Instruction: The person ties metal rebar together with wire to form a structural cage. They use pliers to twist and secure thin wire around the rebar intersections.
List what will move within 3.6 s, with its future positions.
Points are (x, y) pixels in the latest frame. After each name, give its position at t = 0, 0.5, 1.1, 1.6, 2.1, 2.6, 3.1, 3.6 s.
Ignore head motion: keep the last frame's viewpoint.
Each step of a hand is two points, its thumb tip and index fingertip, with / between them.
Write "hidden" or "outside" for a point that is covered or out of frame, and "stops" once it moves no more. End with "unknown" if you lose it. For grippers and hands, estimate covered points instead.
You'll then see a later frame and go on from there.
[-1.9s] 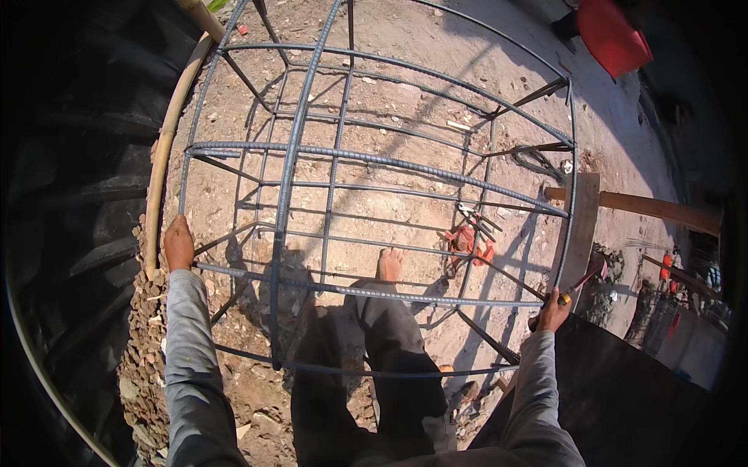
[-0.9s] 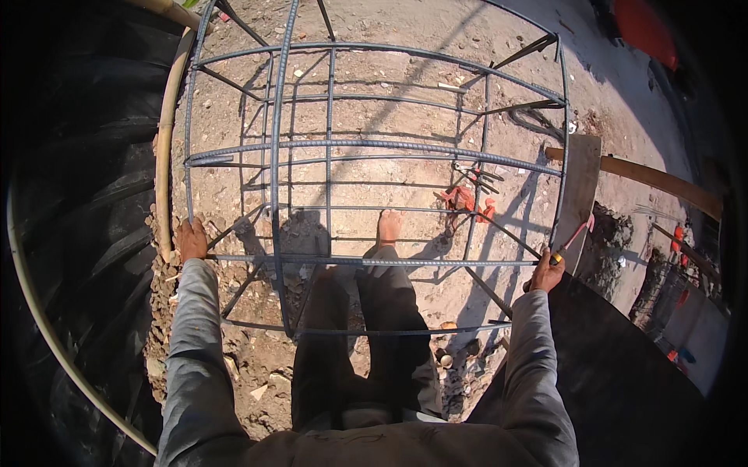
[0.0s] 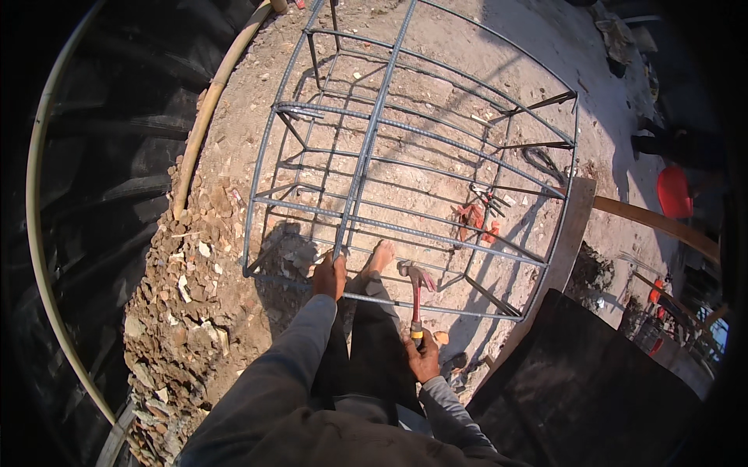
red claw hammer with yellow and black grip: (416, 304) (395, 128) (430, 218) (423, 382) (478, 366) (536, 280) (535, 282) (528, 288)
left hand: (341, 258)/(341, 261) (345, 258)/(341, 258) (338, 250)/(334, 250) (322, 235)/(320, 238) (365, 276)/(349, 251) (408, 300)/(402, 277) (419, 311)/(411, 283) (418, 298)/(400, 279)
right hand: (404, 338)/(411, 335) (410, 169)/(418, 153) (417, 255)/(425, 247) (406, 401)/(413, 393) (455, 389)/(467, 380) (513, 301)/(526, 295) (512, 303)/(529, 297) (537, 325)/(538, 315)

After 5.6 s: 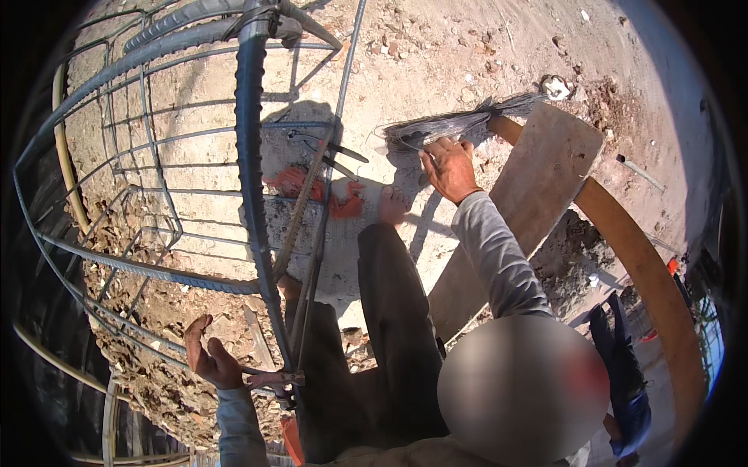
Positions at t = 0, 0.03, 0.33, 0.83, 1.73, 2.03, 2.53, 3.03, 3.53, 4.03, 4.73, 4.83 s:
pliers with black and orange handles: (328, 148) (328, 148) (328, 148) (328, 148) (328, 148) (327, 145) (415, 244) outside outside (265, 329) (247, 383) (214, 435)
looped bundle of tie wire: (450, 124) (452, 125) (440, 142) (435, 152) (455, 141) stops
thin strands of tie wire: hidden hidden hidden (409, 212) hidden hidden hidden outside (175, 450) (171, 437) (152, 447) (158, 455)
left hand: (211, 338)/(203, 318) (211, 336)/(203, 318) (202, 370)/(193, 348) (381, 194)/(392, 197) (343, 415)/(352, 414) (353, 422)/(361, 421) (352, 454)/(363, 453) outside (172, 454)/(174, 451) (181, 444)/(180, 441) (155, 450)/(155, 448) (168, 459)/(166, 456)
right hand: (423, 155)/(427, 150) (422, 161)/(426, 157) (420, 204)/(421, 197) (428, 229)/(426, 218) (469, 115)/(497, 108) (349, 157)/(358, 146) (455, 276)/(465, 276) outside outside/(267, 464) (264, 336)/(273, 332) (254, 397)/(256, 388) (218, 442)/(214, 431)

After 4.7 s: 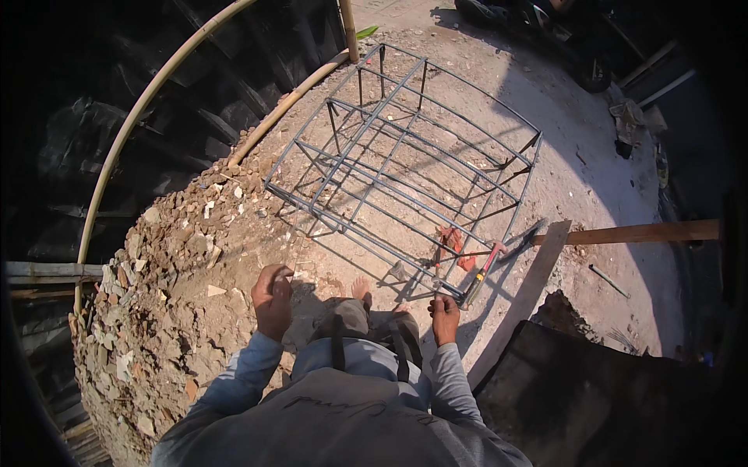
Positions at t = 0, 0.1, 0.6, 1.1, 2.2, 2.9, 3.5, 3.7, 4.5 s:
thin strands of tie wire: (292, 266) (321, 265) hidden hidden (360, 279) (369, 273) (359, 275) (356, 278) (344, 263)
left hand: (279, 277)/(287, 273) (312, 287)/(318, 281) (366, 339)/(375, 326) (338, 343)/(343, 331) (369, 244)/(386, 238) (371, 234)/(377, 233) (352, 237)/(359, 232) (347, 239)/(358, 231) (337, 251)/(353, 253)
right hand: (438, 297)/(435, 299) (434, 284)/(424, 283) (520, 252)/(509, 234) (528, 258)/(524, 229) (364, 294)/(341, 286) (376, 289)/(348, 286) (362, 281)/(340, 288) (359, 284)/(338, 289) (349, 279)/(335, 238)

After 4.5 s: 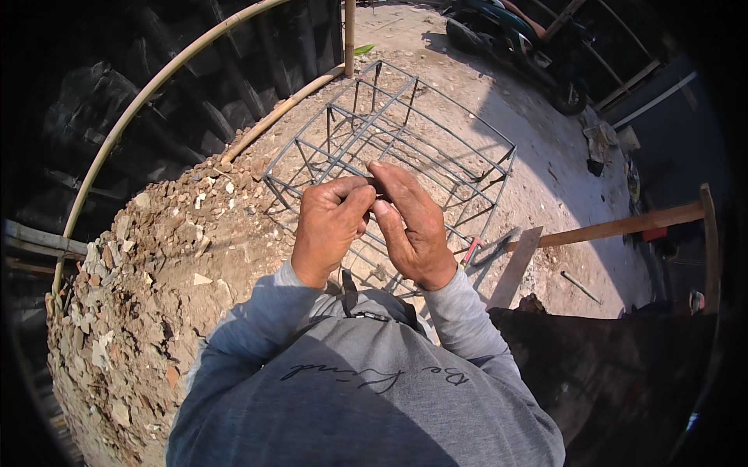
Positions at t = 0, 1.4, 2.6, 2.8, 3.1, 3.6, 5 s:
thin strands of tie wire: (376, 195) (222, 291) (338, 201) (316, 177) (293, 190) (292, 204) (308, 228)
left hand: (369, 188)/(378, 195) (86, 249)/(88, 244) (311, 117)/(328, 116) (234, 93)/(243, 92) (180, 107)/(182, 105) (222, 95)/(224, 95) (307, 217)/(307, 223)
right hand: (382, 205)/(378, 166) (447, 189)/(448, 186) (335, 204)/(328, 206) (345, 215)/(346, 206) (373, 250)/(380, 237) (358, 277)/(356, 281) (313, 234)/(311, 232)

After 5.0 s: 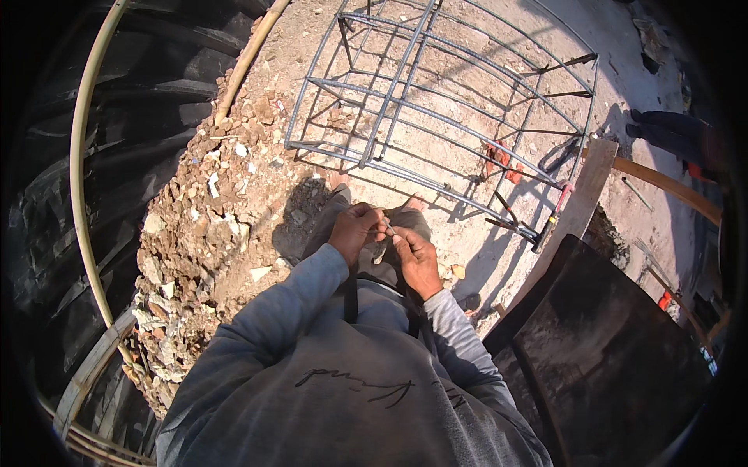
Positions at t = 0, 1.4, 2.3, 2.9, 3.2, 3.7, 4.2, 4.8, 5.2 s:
thin strands of tie wire: (387, 228) (357, 174) (357, 175) (352, 178) (354, 179) (367, 173) (367, 171) (360, 181) (345, 179)
left hand: (381, 211)/(382, 217) (358, 157)/(357, 156) (352, 176)/(354, 173) (349, 172)/(350, 167) (351, 176)/(352, 167) (355, 179)/(358, 168) (357, 179)/(361, 168) (353, 178)/(355, 172) (351, 174)/(354, 168)
right hand: (397, 239)/(392, 231) (355, 179)/(350, 184) (354, 182)/(349, 177) (350, 181)/(345, 178) (351, 188)/(346, 185) (381, 165)/(379, 163) (373, 170)/(378, 167) (364, 189)/(357, 194) (326, 181)/(318, 184)

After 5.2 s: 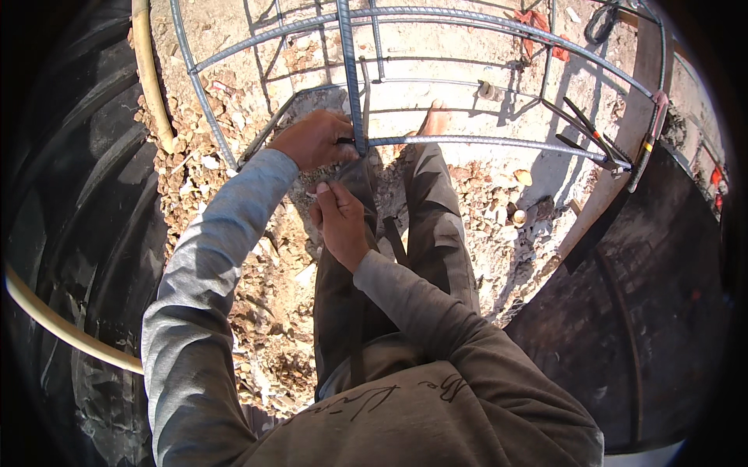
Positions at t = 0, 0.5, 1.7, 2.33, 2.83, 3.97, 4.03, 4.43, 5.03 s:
pliers with black and orange handles: (594, 138) (594, 138) (617, 286) (369, 210) (349, 208) (366, 212) (370, 212) (363, 202) (377, 196)
thin strands of tie wire: (347, 167) (363, 165) (398, 192) (342, 175) (335, 180) (354, 154) stops
left hand: (352, 155)/(353, 140) (348, 159)/(360, 143) (385, 225)/(384, 188) (356, 231)/(357, 226) (336, 233)/(334, 216) (352, 176)/(362, 175) (371, 183)/(370, 179) (374, 190)/(369, 181) (381, 178)/(356, 166)
right hand: (322, 188)/(313, 195) (359, 194)/(359, 207) (604, 287)/(580, 271) (375, 225)/(374, 223) (347, 223)/(346, 218) (362, 258)/(352, 240) (363, 256)/(355, 239) (354, 234)/(355, 215) (375, 212)/(377, 195)

